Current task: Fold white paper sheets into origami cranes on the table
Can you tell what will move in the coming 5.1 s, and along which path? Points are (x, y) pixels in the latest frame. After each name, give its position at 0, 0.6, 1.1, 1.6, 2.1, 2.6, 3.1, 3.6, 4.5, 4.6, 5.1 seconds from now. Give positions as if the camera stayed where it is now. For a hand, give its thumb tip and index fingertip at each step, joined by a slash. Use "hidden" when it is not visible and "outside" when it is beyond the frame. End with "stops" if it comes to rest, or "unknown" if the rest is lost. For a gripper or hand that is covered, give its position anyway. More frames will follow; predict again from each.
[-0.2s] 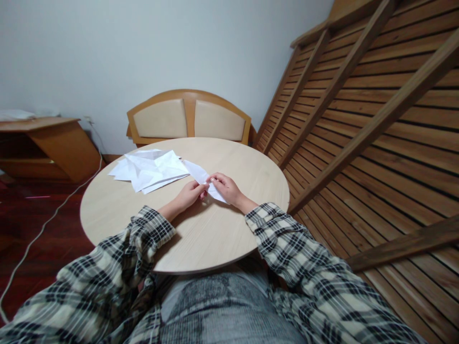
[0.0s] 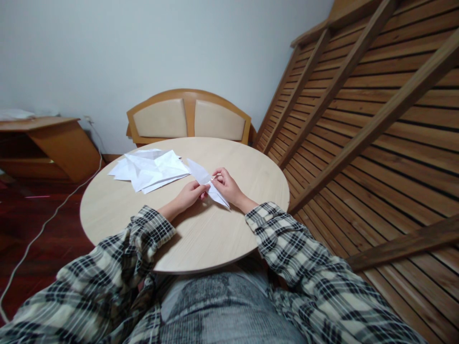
folded white origami paper: (207, 184) (209, 189) (204, 193) (205, 194) (206, 196) (209, 191) (212, 190) (211, 188) (211, 186) stops
left hand: (209, 187)/(205, 195) (210, 186)/(206, 196) (209, 180)/(210, 190) (210, 182)/(212, 192) (212, 183)/(214, 197) (212, 184)/(215, 194) (214, 191)/(207, 203) stops
right hand: (211, 181)/(212, 177) (206, 181)/(206, 187) (205, 185)/(212, 195) (204, 187)/(211, 194) (205, 182)/(211, 193) (209, 176)/(215, 187) (212, 174)/(215, 186) (212, 175)/(215, 186) stops

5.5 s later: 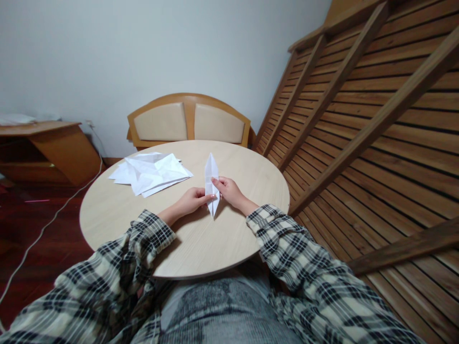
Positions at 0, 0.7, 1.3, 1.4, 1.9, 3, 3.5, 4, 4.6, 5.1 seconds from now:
folded white origami paper: (212, 185) (213, 180) (212, 177) (212, 176) (214, 173) (206, 185) (206, 184) (208, 188) (207, 188) (210, 183)
left hand: (216, 198)/(209, 205) (216, 200)/(209, 207) (214, 196)/(211, 203) (215, 198)/(212, 203) (215, 199)/(209, 205) (209, 185)/(206, 190) (210, 186)/(208, 190) (211, 189)/(211, 193) (211, 189)/(210, 192) (213, 191)/(211, 196)
right hand: (211, 178)/(216, 189) (213, 176)/(217, 188) (212, 177)/(215, 189) (212, 177)/(216, 189) (214, 175)/(217, 186) (204, 190)/(208, 200) (208, 184)/(209, 187) (211, 184)/(212, 170) (210, 186)/(214, 188) (213, 181)/(212, 181)

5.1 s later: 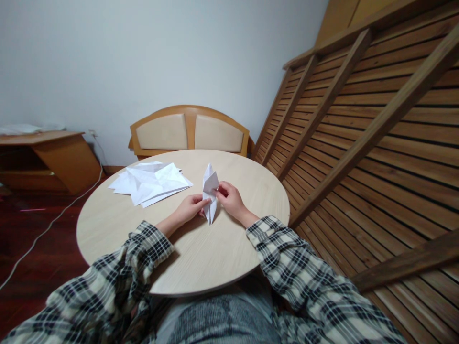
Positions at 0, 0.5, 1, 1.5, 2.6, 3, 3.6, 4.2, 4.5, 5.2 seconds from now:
left hand: (213, 201)/(210, 206) (209, 198)/(208, 203) (203, 194)/(207, 198) (205, 191)/(203, 200) (208, 194)/(206, 205) (208, 194)/(208, 205) (208, 194)/(204, 206) (213, 202)/(212, 205) stops
right hand: (213, 191)/(212, 190) (215, 195)/(207, 194) (216, 195)/(207, 196) (216, 196)/(207, 199) (212, 190)/(214, 199) (211, 190)/(214, 200) (211, 192)/(217, 201) (214, 188)/(219, 197) stops

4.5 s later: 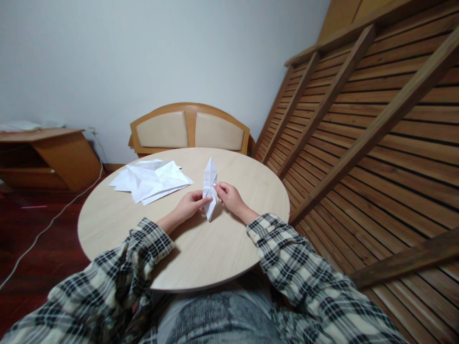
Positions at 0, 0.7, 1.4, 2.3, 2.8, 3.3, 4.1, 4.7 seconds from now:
left hand: (213, 199)/(212, 201) (213, 200)/(212, 204) (215, 204)/(212, 208) (209, 192)/(204, 205) (211, 197)/(210, 195) (206, 191)/(206, 189) (204, 187)/(204, 194) (206, 191)/(205, 195)
right hand: (213, 185)/(218, 195) (212, 186)/(219, 195) (214, 184)/(220, 193) (210, 188)/(215, 198) (213, 184)/(215, 190) (211, 188)/(210, 187) (214, 195)/(209, 192) (213, 197)/(208, 195)

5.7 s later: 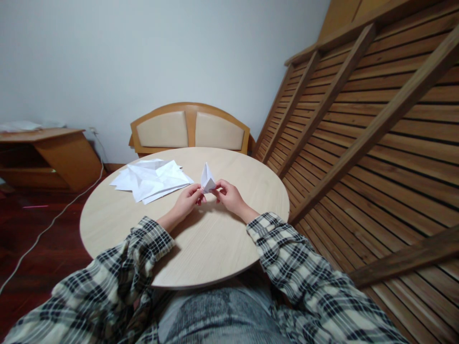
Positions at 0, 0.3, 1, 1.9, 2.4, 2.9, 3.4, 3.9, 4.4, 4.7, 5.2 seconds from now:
folded white origami paper: (207, 180) (208, 180) (207, 179) (210, 186) (210, 189) (208, 194) (211, 198) (211, 197) (212, 201) (212, 202) (212, 205)
left hand: (206, 190)/(207, 194) (206, 190)/(207, 195) (210, 190)/(208, 196) (208, 190)/(206, 200) (208, 190)/(207, 201) (208, 192)/(203, 200) (211, 194)/(205, 204) (211, 194)/(208, 204) (213, 198)/(209, 209) (212, 199)/(207, 210) (213, 202)/(205, 212)
right hand: (210, 190)/(212, 190) (211, 190)/(214, 181) (211, 190)/(213, 192) (208, 191)/(213, 194) (207, 192)/(209, 194) (207, 198)/(207, 201) (209, 190)/(212, 199) (210, 189)/(213, 197) (210, 190)/(214, 196) (210, 188)/(215, 197) (211, 186)/(218, 196)

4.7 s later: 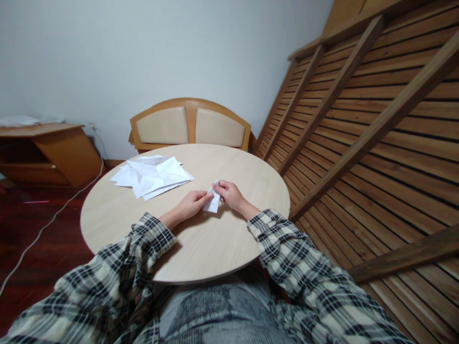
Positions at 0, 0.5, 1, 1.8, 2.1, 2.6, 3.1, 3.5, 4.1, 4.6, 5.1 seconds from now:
folded white origami paper: (213, 199) (212, 202) (216, 198) (213, 189) (213, 187) (210, 180) (208, 178) (205, 177) (209, 180) stops
left hand: (213, 196)/(207, 206) (214, 199)/(205, 209) (217, 204)/(211, 212) (213, 195)/(210, 204) (211, 192)/(209, 202) (209, 188)/(208, 196) (205, 185)/(206, 192) (202, 183)/(204, 191) (205, 185)/(204, 193) (206, 188)/(204, 187) (211, 190)/(206, 192)
right hand: (211, 185)/(216, 194) (212, 183)/(218, 193) (218, 177)/(221, 188) (214, 181)/(217, 191) (215, 180)/(217, 190) (210, 186)/(212, 191) (215, 181)/(215, 182) (213, 184)/(214, 185) (211, 191)/(210, 190) (210, 190)/(212, 193) (210, 190)/(215, 193)

